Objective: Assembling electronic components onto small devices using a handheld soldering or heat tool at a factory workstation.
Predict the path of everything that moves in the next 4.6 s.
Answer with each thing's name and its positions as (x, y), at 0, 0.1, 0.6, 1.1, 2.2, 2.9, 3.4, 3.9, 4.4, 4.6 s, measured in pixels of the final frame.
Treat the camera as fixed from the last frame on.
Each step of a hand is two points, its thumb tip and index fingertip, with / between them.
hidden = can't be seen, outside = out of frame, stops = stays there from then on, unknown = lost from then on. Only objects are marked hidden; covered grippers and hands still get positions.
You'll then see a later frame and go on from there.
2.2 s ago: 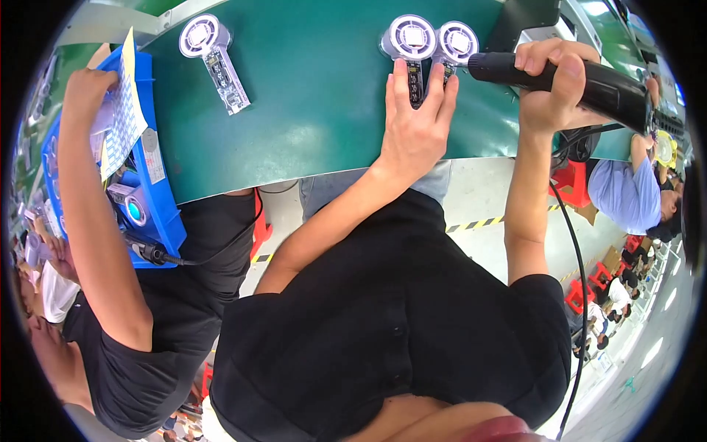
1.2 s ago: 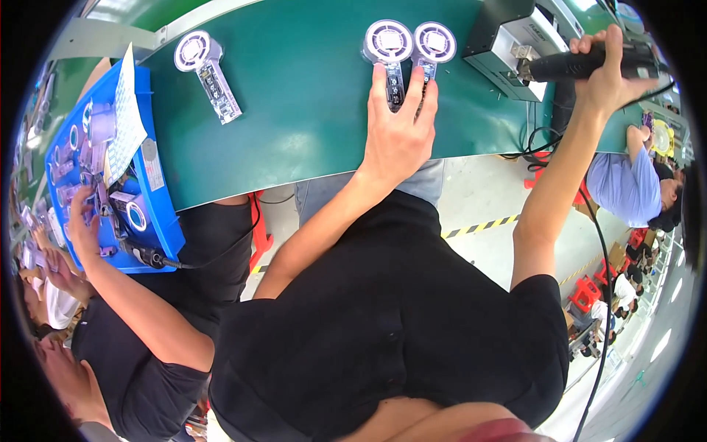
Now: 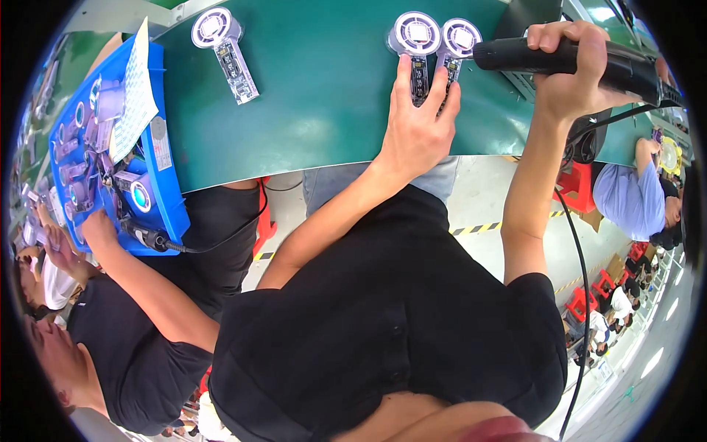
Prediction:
black corded electric screwdriver: (569, 61) (562, 57) (589, 76) (648, 131) (558, 65) (547, 53) (628, 93) (609, 70) (534, 31) (535, 30)
left hand: (446, 112)/(453, 89) (445, 112)/(453, 89) (446, 113)/(454, 90) (443, 114)/(452, 88) (443, 113)/(454, 88) (446, 113)/(453, 90) (440, 117)/(449, 83) (423, 121)/(421, 84) (430, 120)/(427, 85) (429, 121)/(426, 85)
right hand: (587, 37)/(578, 31) (573, 30)/(564, 26) (644, 86)/(608, 53) unknown

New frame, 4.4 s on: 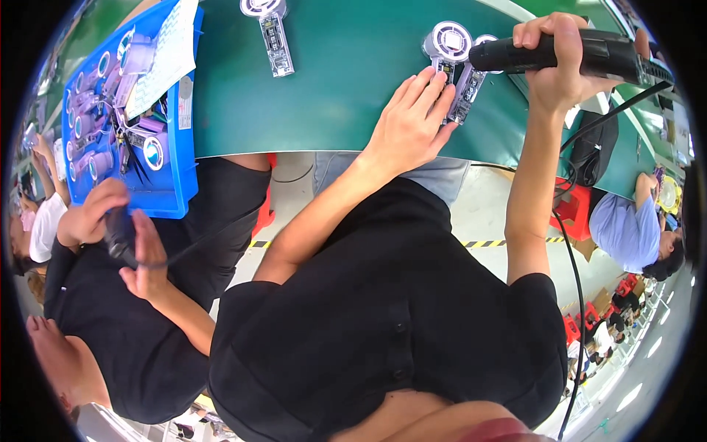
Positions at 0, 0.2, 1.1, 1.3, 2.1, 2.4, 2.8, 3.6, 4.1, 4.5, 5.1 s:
black corded electric screwdriver: (557, 54) (557, 54) (555, 61) (553, 61) (654, 154) (635, 125) (621, 105) (622, 111) (626, 110) (638, 134) (627, 108)

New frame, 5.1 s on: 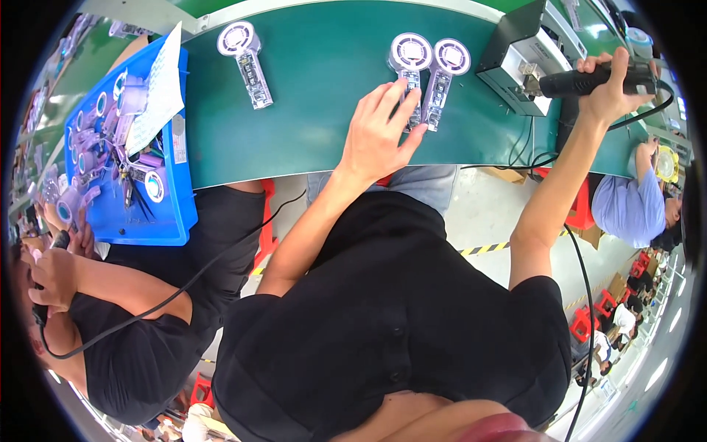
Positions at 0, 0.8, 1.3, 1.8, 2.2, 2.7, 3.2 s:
black corded electric screwdriver: (599, 81) (510, 42) (487, 34) (611, 88) (596, 74) (531, 51) (482, 23)
right hand: (610, 49)/(639, 60) (501, 10)/outside (446, 8)/outside (605, 49)/(650, 66) (594, 38)/(634, 47) (505, 15)/outside outside

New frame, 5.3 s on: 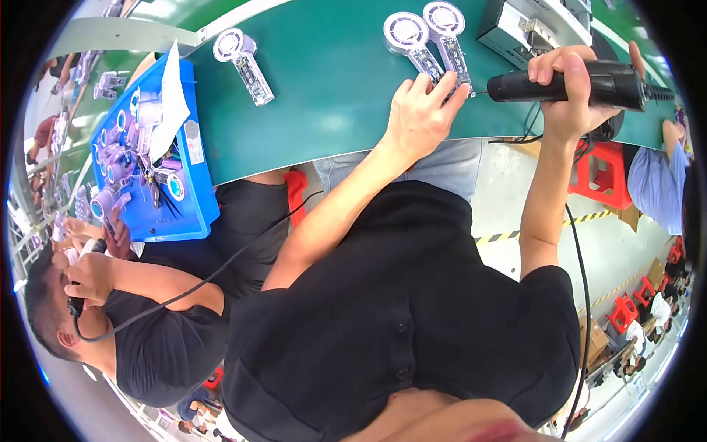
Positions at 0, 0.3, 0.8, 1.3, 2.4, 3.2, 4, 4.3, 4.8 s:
black corded electric screwdriver: (568, 85) (554, 90) (570, 95) (604, 32) (570, 97) (641, 66) (604, 40) (631, 65) (653, 75)
right hand: (572, 62)/(625, 42) (540, 65)/(600, 49) (580, 76)/(624, 61) unknown

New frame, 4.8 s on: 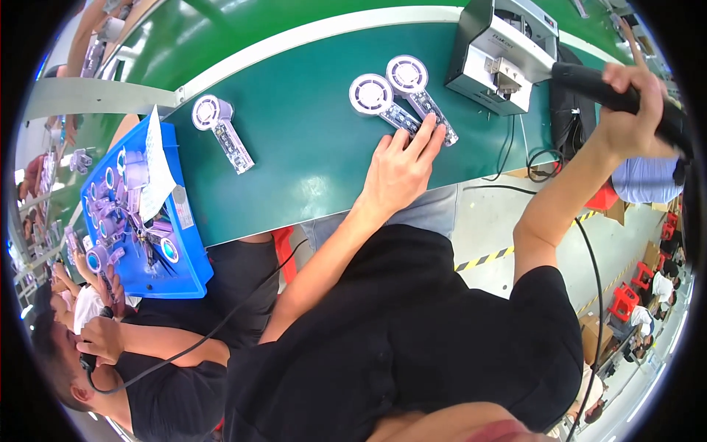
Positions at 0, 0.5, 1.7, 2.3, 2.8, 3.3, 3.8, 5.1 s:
black corded electric screwdriver: (624, 97) (559, 47) (522, 173) (541, 179) (534, 137) (593, 80) (555, 63) (525, 134)
lilac handheld fan with exposed circuit board: hidden hidden hidden outside outside (244, 91) stops
left hand: (422, 155)/(439, 129) (423, 154)/(441, 129) (422, 152)/(436, 128) (430, 152)/(439, 114) outside (286, 113)/(273, 98) (425, 153)/(428, 129) (424, 156)/(431, 136)
right hand: (638, 66)/(628, 76) outside/(569, 8) (520, 176)/(509, 158) (531, 171)/(591, 162) (520, 110)/(555, 105) (632, 83)/(631, 49) (617, 57)/(579, 21) (593, 177)/(564, 86)

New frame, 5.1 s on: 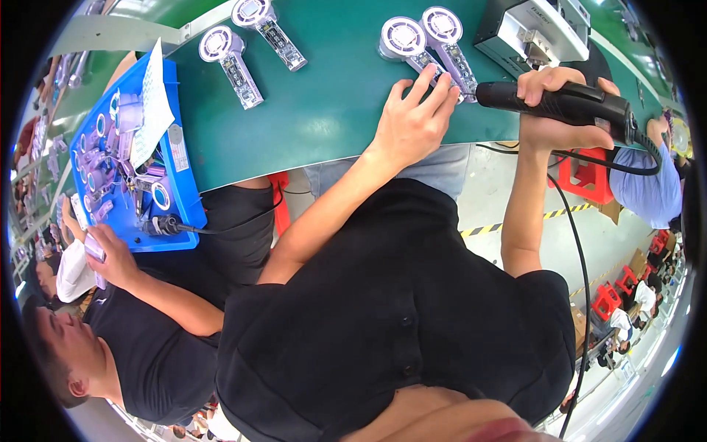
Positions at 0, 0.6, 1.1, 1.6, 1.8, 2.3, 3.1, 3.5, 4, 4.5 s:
black corded electric screwdriver: (556, 104) (601, 42) (584, 52) (553, 102) (547, 106) (542, 123) (572, 150) (567, 161) (571, 123) (612, 54)
lilac handheld fan with exposed circuit board: (416, 55) (416, 56) (415, 56) (416, 57) (411, 56) (416, 58) outside outside outside hidden
lilac handheld fan with exposed circuit board: (449, 46) (449, 46) (449, 46) (449, 46) (449, 46) (449, 46) outside outside outside hidden
lilac handheld fan with exposed circuit board: (229, 61) (229, 61) (229, 61) (229, 61) (229, 61) (229, 61) (229, 61) (229, 61) (254, 47) (396, 38)
lilac handheld fan with exposed circuit board: (266, 27) (266, 27) (266, 27) (266, 27) (266, 27) (266, 27) (266, 27) (266, 27) (282, 27) (434, 46)
left hand: (444, 111)/(454, 93) (444, 118)/(456, 82) (442, 117)/(453, 81) (444, 117)/(455, 82) (441, 115)/(451, 80) (442, 114)/(455, 82) (431, 28)/(426, 1) outside (300, 57)/(252, 42) (428, 83)/(415, 49)

